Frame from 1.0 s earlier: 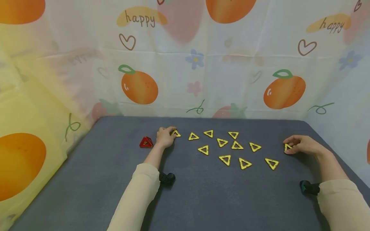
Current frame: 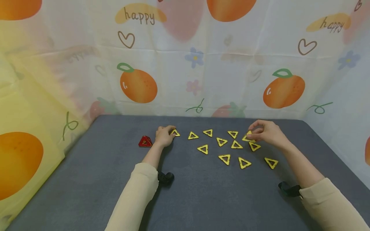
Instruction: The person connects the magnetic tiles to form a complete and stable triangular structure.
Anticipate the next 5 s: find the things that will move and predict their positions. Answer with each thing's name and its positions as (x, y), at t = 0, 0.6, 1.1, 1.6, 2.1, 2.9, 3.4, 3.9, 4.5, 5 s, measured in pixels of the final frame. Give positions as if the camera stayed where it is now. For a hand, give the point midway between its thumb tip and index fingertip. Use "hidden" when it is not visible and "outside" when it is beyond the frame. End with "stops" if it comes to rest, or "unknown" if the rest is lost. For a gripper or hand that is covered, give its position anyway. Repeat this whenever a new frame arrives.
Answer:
yellow and red triangular magnetic tile: (249, 137) (200, 171) (195, 179) stops
yellow and red triangular magnetic tile: (175, 133) (175, 133) (175, 133) (175, 133) (175, 133) (174, 134) (186, 148) (188, 168) (188, 173) (189, 174)
right hand: (243, 134) (196, 166) (191, 175) (190, 176) (192, 176) stops

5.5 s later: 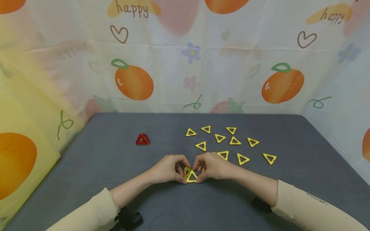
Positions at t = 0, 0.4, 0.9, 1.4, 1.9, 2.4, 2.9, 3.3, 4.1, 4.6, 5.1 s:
yellow and red triangular magnetic tile: (270, 158) (270, 158) (270, 158) (270, 158) (270, 158) (270, 158) (271, 159) (268, 155) (227, 154) (203, 170) (200, 170)
right hand: (192, 176) (192, 176) (203, 162) (240, 149) (265, 152) (268, 158) (267, 158) (266, 155) (226, 152) (201, 165) (198, 166)

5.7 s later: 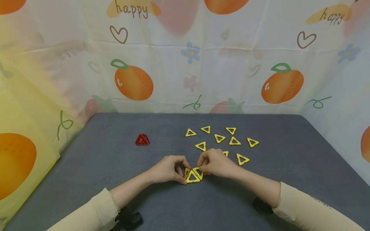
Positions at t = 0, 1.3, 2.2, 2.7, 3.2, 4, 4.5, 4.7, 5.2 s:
right hand: (196, 168) (190, 174) (190, 176) (190, 176) (194, 171) (236, 151) (235, 156) (235, 157) (236, 159)

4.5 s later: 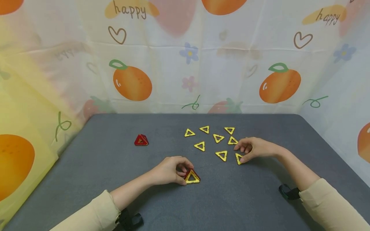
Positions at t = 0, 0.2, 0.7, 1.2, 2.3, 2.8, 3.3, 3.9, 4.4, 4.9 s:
yellow and red triangular magnetic tile: (240, 158) (240, 158) (241, 159) (242, 158) (225, 162) (206, 166) (192, 175) stops
right hand: (234, 155) (234, 157) (235, 158) (235, 155) (221, 162) (203, 166) (189, 172) (189, 174) stops

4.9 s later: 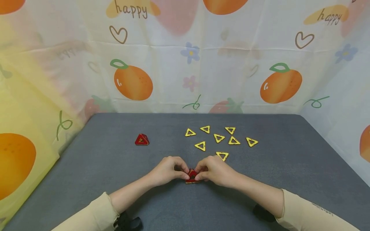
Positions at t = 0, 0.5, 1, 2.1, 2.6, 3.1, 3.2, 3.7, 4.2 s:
yellow and red triangular magnetic tile: (192, 182) (192, 182) (192, 182) (190, 180) (181, 171) (163, 166) (157, 164) (135, 164) (132, 164)
yellow and red triangular magnetic tile: (190, 175) (190, 175) (190, 174) (188, 172) (179, 164) (160, 160) (155, 157) (132, 157) (129, 158)
yellow and red triangular magnetic tile: (195, 174) (195, 174) (195, 174) (193, 171) (184, 164) (166, 158) (160, 157) (138, 157) (135, 157)
yellow and red triangular magnetic tile: (192, 177) (192, 177) (192, 177) (190, 174) (181, 167) (163, 162) (157, 160) (135, 160) (132, 160)
left hand: (186, 175) (186, 176) (186, 176) (185, 174) (175, 166) (158, 160) (152, 158) (130, 158) (126, 158)
right hand: (191, 177) (192, 177) (192, 178) (190, 175) (181, 168) (163, 162) (158, 160) (136, 159) (133, 160)

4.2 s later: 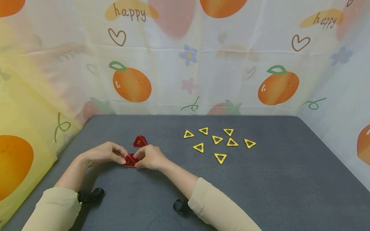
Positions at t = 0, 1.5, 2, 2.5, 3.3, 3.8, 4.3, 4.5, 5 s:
left hand: (125, 160) (126, 155) (126, 156) (126, 155) (142, 132) (202, 142) (221, 153) (223, 156) (221, 158)
right hand: (132, 162) (152, 144) (209, 123) (243, 132) (242, 141) stops

